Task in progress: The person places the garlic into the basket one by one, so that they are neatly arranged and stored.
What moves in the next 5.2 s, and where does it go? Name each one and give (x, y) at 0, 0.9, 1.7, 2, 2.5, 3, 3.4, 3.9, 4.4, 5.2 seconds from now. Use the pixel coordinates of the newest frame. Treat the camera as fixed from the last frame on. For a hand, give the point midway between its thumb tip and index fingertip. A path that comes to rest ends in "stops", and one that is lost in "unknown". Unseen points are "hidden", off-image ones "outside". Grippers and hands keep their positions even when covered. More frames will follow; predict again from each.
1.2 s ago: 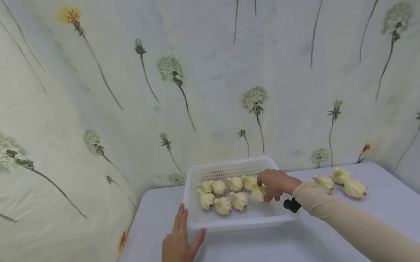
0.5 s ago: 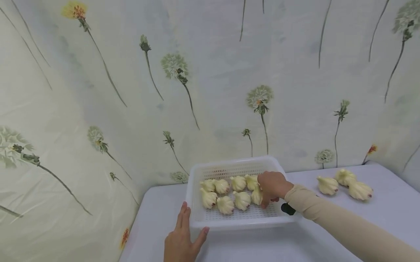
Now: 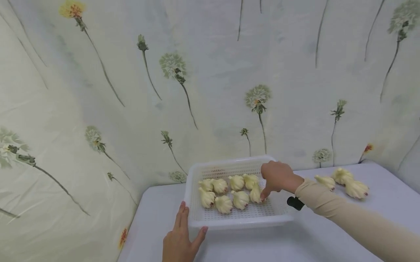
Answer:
garlic bulb: (326, 183) (326, 183) (324, 183) (323, 185) (321, 187) (320, 187) (320, 188) (320, 185) (291, 171) (266, 191)
right hand: (270, 188) (320, 178) (327, 180) (326, 183) (324, 186) (325, 184) (325, 186) (322, 180) (292, 169) (270, 190)

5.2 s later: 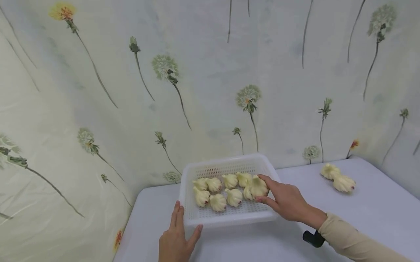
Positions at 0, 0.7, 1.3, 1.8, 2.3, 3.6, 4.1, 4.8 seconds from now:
garlic bulb: (258, 187) (255, 194) (236, 201) (222, 207) (217, 210) stops
right hand: (262, 186) (260, 193) (243, 199) (230, 206) (226, 208) (248, 175) (311, 159) (328, 170)

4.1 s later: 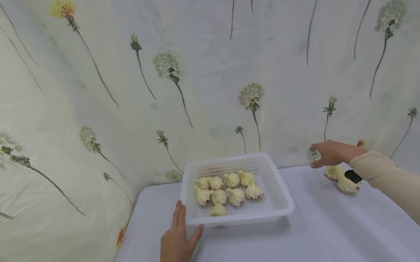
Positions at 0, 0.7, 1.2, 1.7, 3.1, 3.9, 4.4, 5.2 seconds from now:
garlic bulb: (334, 172) (330, 172) (332, 171) (332, 171) (329, 174) (327, 172) (315, 166) (281, 157)
right hand: (315, 159) (332, 170) (336, 170) (337, 169) (331, 172) (332, 168) (318, 164) (285, 159)

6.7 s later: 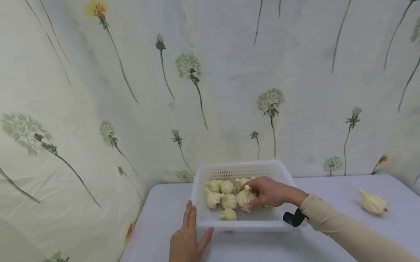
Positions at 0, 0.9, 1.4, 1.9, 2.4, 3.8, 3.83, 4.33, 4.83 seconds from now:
garlic bulb: (245, 198) (251, 209) (255, 215) (256, 215) stops
garlic bulb: (375, 204) (375, 204) (375, 204) (375, 204) (375, 204) (367, 198) (367, 198) (372, 199) (373, 197)
right hand: (250, 196) (258, 207) (261, 212) (262, 213) (263, 202) (363, 195) (364, 195) (373, 195) (376, 195)

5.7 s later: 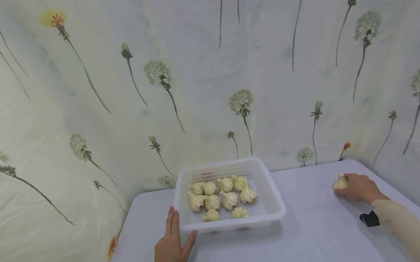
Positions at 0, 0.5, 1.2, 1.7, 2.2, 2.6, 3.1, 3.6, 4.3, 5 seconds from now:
garlic bulb: (341, 183) (336, 178) (275, 181) (252, 203) (253, 202) (252, 207) (254, 207) (254, 206) (254, 206) (259, 211)
right hand: (345, 181) (338, 175) (271, 178) (252, 202) (253, 201) (253, 204) (252, 206) (254, 208) (252, 203) unknown

